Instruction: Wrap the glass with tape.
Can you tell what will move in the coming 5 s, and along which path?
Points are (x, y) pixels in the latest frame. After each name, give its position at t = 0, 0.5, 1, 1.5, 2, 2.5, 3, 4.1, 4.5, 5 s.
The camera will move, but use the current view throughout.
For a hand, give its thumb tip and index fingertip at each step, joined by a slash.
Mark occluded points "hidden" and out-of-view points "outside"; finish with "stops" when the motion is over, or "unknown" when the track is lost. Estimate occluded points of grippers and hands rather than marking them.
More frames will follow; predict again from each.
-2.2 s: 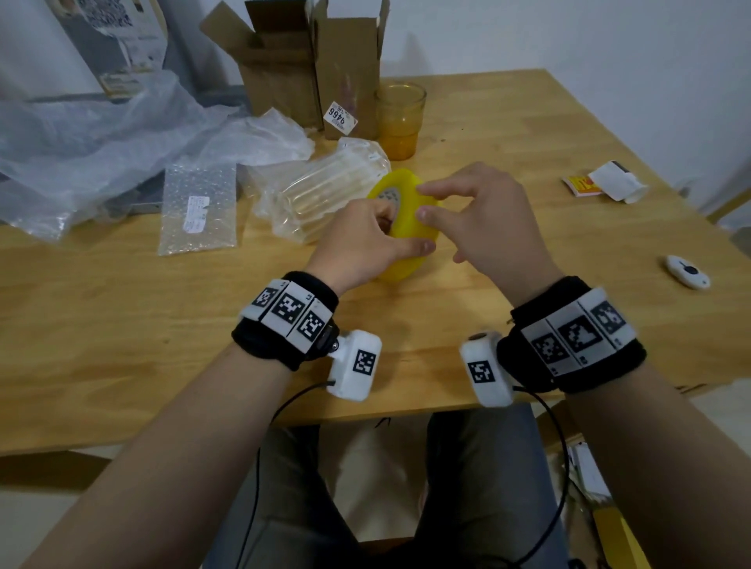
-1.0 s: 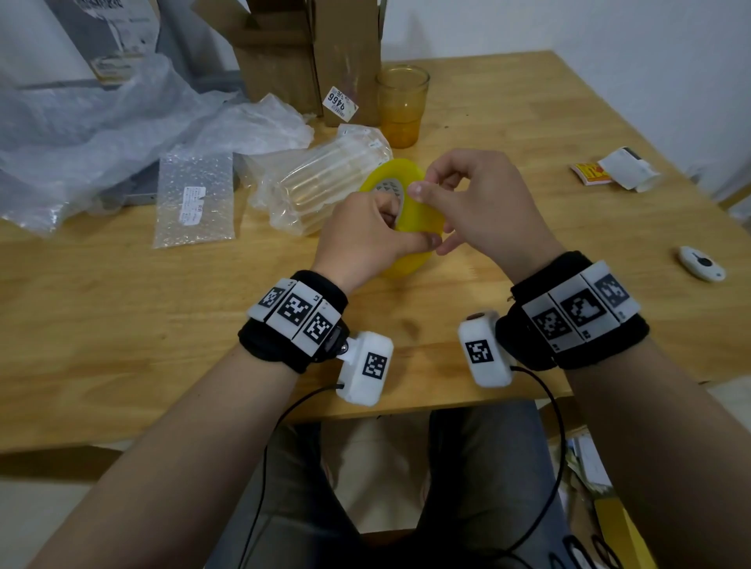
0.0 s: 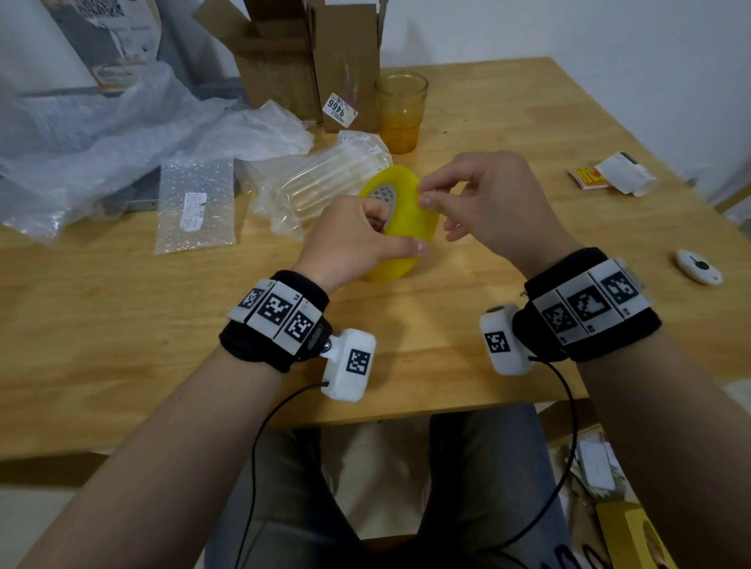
yellow tape roll: (397, 222) (394, 223) (392, 223) (387, 224) (380, 220) (376, 220) (365, 213) (364, 216) stops
left hand: (432, 243)/(400, 240) (426, 249)/(379, 246) (423, 246)/(384, 243) (413, 251)/(391, 241) (406, 241)/(379, 236) (399, 243)/(384, 236) (386, 221)/(366, 222) (385, 228)/(369, 225) (403, 220)/(368, 227) (394, 236)/(366, 236)
right hand: (423, 194)/(420, 189) (422, 203)/(424, 205) (415, 193)/(412, 187) (414, 209)/(416, 212) (407, 190)/(407, 191) (406, 204)/(410, 202) (403, 189)/(410, 143) (395, 159)/(423, 158) (404, 183)/(411, 163) (399, 184)/(401, 158)

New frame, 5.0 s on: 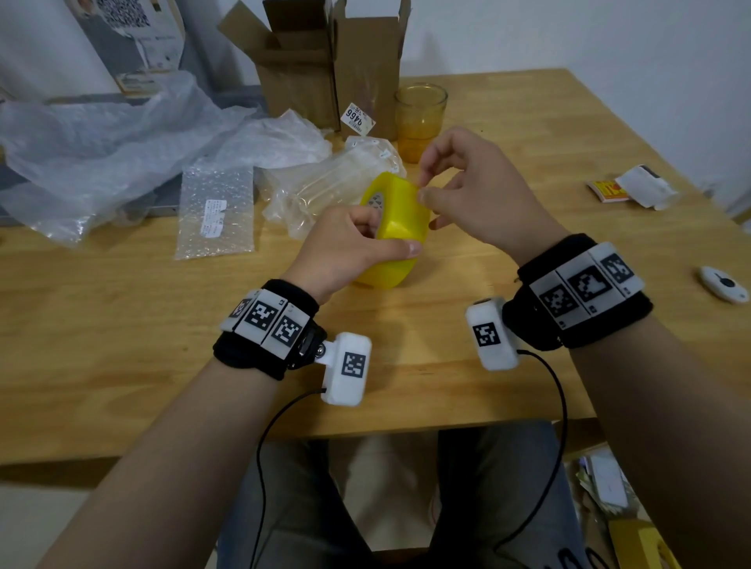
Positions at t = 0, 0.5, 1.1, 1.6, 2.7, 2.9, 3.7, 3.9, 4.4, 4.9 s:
right hand: (422, 196)/(425, 171) (422, 186)/(419, 166) (433, 198)/(430, 182) (434, 185)/(426, 175) (390, 201)/(414, 190) (389, 203)/(416, 195) (388, 205)/(417, 196) (388, 207)/(419, 201) (393, 205)/(424, 204) (395, 210)/(427, 217)

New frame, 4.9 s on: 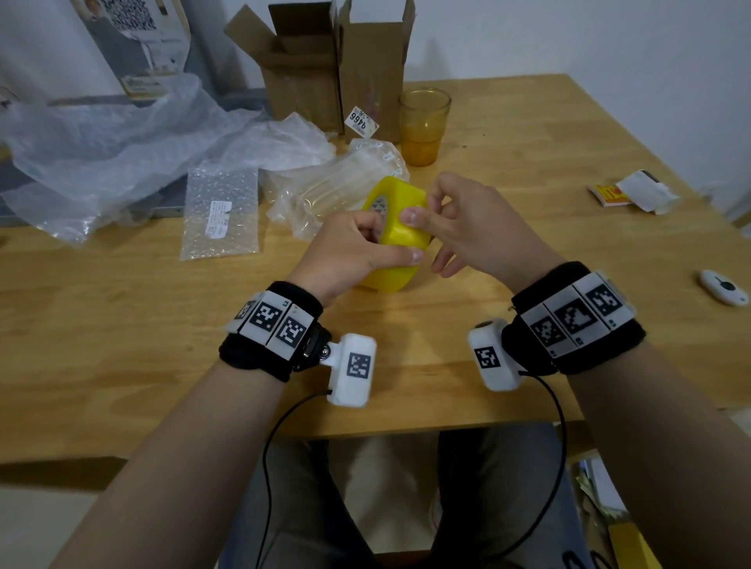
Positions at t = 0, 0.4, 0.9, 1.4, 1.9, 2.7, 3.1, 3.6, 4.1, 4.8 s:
yellow tape roll: (393, 233) (394, 233) (398, 235) (400, 233) (402, 234) (403, 230) (402, 231) (400, 230) (403, 228) (406, 225)
left hand: (419, 256)/(384, 255) (423, 255)/(386, 249) (429, 259)/(388, 252) (427, 254)/(389, 251) (439, 253)/(391, 251) (443, 240)/(401, 245) (449, 239)/(401, 243) (447, 239)/(396, 247) (451, 233)/(402, 246) (454, 220)/(395, 226)
right hand: (400, 212)/(432, 219) (440, 201)/(423, 196) (442, 207)/(442, 215) (450, 171)/(454, 184) (449, 206)/(446, 215) (438, 210)/(449, 165) (445, 210)/(436, 157) (438, 198)/(439, 156) (434, 201)/(445, 166) (448, 190)/(486, 135)

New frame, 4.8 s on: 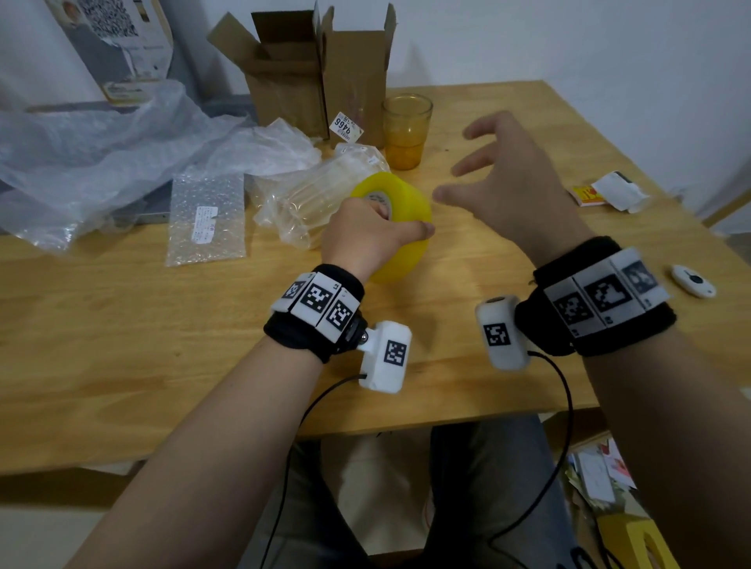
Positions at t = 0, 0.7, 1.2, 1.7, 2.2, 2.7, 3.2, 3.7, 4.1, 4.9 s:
yellow tape roll: (391, 226) (394, 225) (397, 225) (401, 225) (361, 269) (302, 191) (296, 195) (307, 212) (312, 196) (268, 210)
left hand: (437, 221)/(380, 228) (421, 238)/(391, 251) (425, 212)/(385, 225) (432, 191)/(418, 238) (376, 190)/(383, 202) (325, 110)/(324, 146) (293, 123)/(311, 150) (344, 135)/(336, 166) (377, 145)/(332, 149) (318, 154)/(299, 175)
right hand: (430, 192)/(464, 139) (448, 180)/(434, 142) (441, 168)/(432, 127) (466, 125)/(462, 79) (439, 93)/(461, 41) (405, 120)/(428, 93) (400, 137)/(424, 124) (443, 156)/(476, 141) (451, 156)/(478, 147) (383, 199)/(385, 181)

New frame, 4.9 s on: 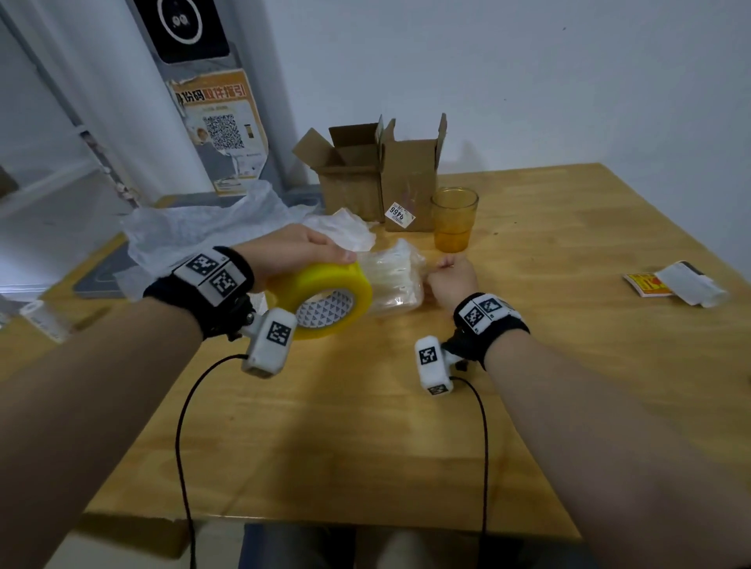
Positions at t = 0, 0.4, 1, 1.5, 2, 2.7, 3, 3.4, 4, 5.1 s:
yellow tape roll: (320, 299) (323, 292) (367, 314) (386, 307) (396, 309) (397, 321) (390, 288) (403, 293) (435, 207) (479, 234)
glass wrapped in clear air-column packaging: (378, 282) (395, 243) (453, 265) (470, 271) (472, 271) (471, 279) (479, 281) (488, 281) (470, 283) (460, 307)
left hand: (364, 257)/(350, 267) (330, 245)/(339, 256) (369, 268)/(385, 273) (409, 264)/(429, 240) (446, 271)/(446, 232) (438, 298)/(425, 301) (433, 295)/(420, 261) (405, 315)/(416, 277) (425, 247)/(431, 219) (420, 252)/(436, 208)
right hand: (429, 282)/(431, 267) (456, 187)/(465, 173) (500, 211)/(526, 186) (509, 227)/(530, 208) (520, 218)/(497, 216) (455, 262)/(482, 228) (472, 263)/(488, 235) (495, 270)/(498, 242) (474, 270)/(472, 247) (488, 265)/(485, 244)

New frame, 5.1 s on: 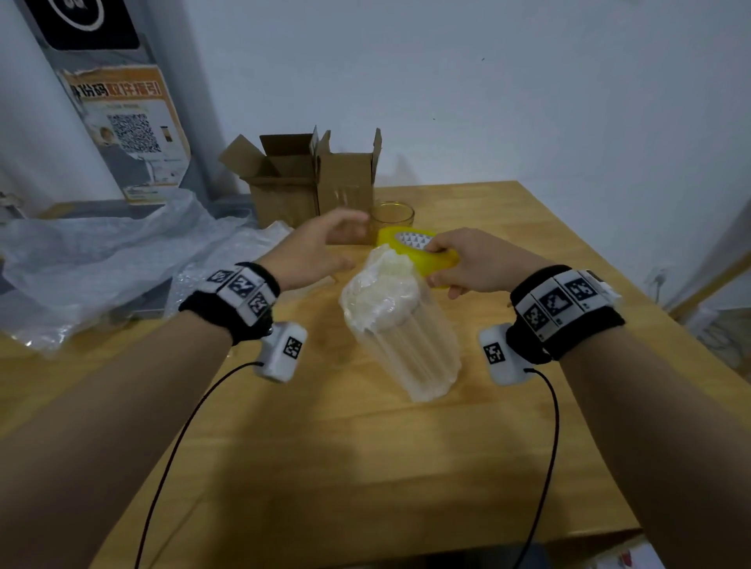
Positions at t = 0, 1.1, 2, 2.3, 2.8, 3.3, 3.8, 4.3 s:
yellow tape roll: (417, 249) (408, 228) (387, 268) (369, 268) (351, 295) (339, 322) (337, 301) (289, 286)
glass wrapped in clear air-column packaging: (401, 324) (371, 300) (333, 282) (321, 279) (314, 279) (329, 278) (347, 281) (355, 285)
left hand: (359, 268)/(374, 223) (392, 304)/(348, 252) (369, 273)/(315, 241) (348, 258)/(285, 240) (338, 257)/(300, 249) (331, 277)/(295, 239) (325, 346)/(331, 303) (247, 271)/(284, 260)
right hand: (426, 279)/(422, 259) (420, 259)/(408, 232) (380, 305)/(398, 259) (371, 320)/(375, 270) (368, 348)/(355, 303) (349, 370)/(339, 322) (353, 244)/(350, 224) (360, 307)/(364, 231)

